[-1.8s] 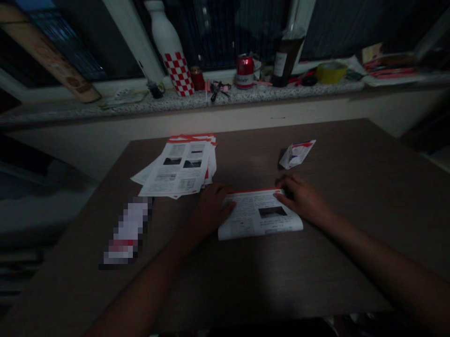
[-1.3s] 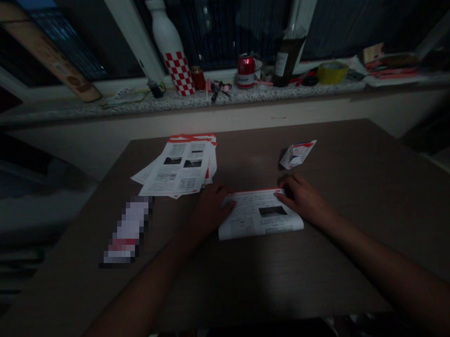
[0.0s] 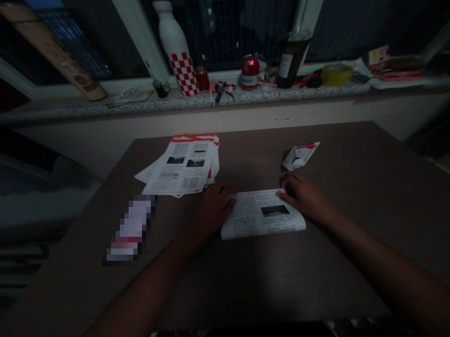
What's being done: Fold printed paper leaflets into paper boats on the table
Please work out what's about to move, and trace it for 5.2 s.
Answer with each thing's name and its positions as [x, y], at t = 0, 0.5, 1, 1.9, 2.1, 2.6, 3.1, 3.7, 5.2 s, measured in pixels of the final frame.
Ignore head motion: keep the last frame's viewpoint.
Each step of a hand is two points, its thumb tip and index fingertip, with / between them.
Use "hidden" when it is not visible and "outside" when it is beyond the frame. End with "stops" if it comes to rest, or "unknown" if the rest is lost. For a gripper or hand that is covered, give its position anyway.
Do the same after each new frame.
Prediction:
left hand: [233, 200]/[236, 195] [233, 200]/[236, 194] [233, 200]/[236, 195] [233, 203]/[241, 198] [241, 209]/[243, 202] [250, 218]/[252, 200] [250, 219]/[255, 199] [250, 219]/[255, 200] [255, 225]/[253, 199]
right hand: [279, 192]/[282, 190] [279, 192]/[283, 191] [279, 192]/[283, 190] [279, 193]/[283, 193] [279, 193]/[283, 192] [279, 193]/[284, 193] [285, 188]/[286, 187] [258, 222]/[255, 195] [258, 225]/[256, 193]

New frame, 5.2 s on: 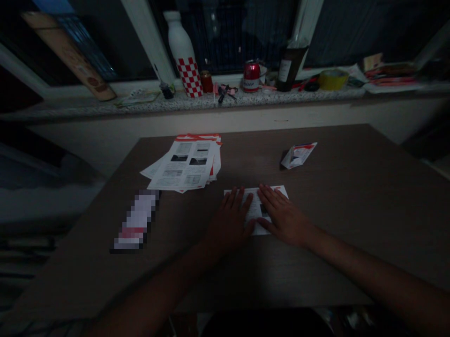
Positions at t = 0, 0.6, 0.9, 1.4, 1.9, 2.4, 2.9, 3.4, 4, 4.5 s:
printed paper leaflet: [258, 210] [258, 210] [252, 205] [250, 206] [250, 202] [249, 203] [245, 199] stops
left hand: [254, 221]/[253, 196] [256, 221]/[252, 196] [254, 216]/[243, 194] [256, 231]/[262, 212] [256, 230]/[266, 212] [257, 230]/[267, 211] [254, 224]/[262, 205] [254, 224]/[260, 201] [255, 224]/[257, 197] [254, 224]/[257, 198]
right hand: [257, 221]/[256, 191] [267, 215]/[269, 185] [269, 207]/[265, 186] [270, 205]/[261, 193] [268, 195]/[268, 195] [267, 171]/[266, 174] [263, 173]/[264, 174] [260, 171]/[261, 173] [264, 184]/[266, 184] [265, 194]/[267, 194]

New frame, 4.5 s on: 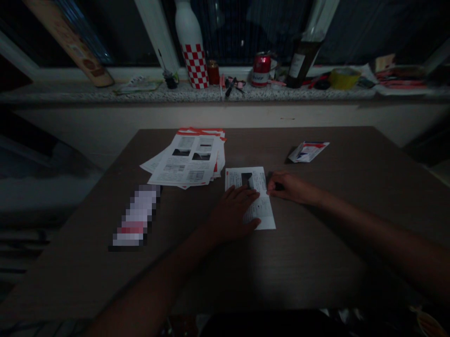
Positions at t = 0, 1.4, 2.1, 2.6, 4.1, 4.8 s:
printed paper leaflet: [249, 197] [249, 196] [249, 197] [252, 194] [257, 191] [259, 196]
left hand: [258, 222]/[261, 196] [260, 223]/[261, 195] [261, 226]/[259, 195] [246, 230]/[255, 203] [244, 196]/[243, 178] [246, 197]/[249, 189]
right hand: [269, 192]/[270, 192] [273, 217]/[265, 194] [272, 230]/[263, 210] [281, 215]/[272, 212] [275, 196]/[281, 197] [272, 193]/[268, 180]

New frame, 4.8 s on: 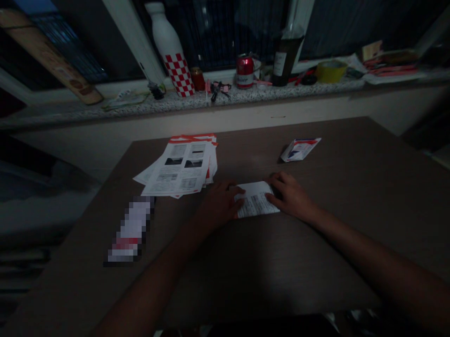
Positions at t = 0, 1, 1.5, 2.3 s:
right hand: [268, 195]/[263, 182] [270, 193]/[267, 188] stops

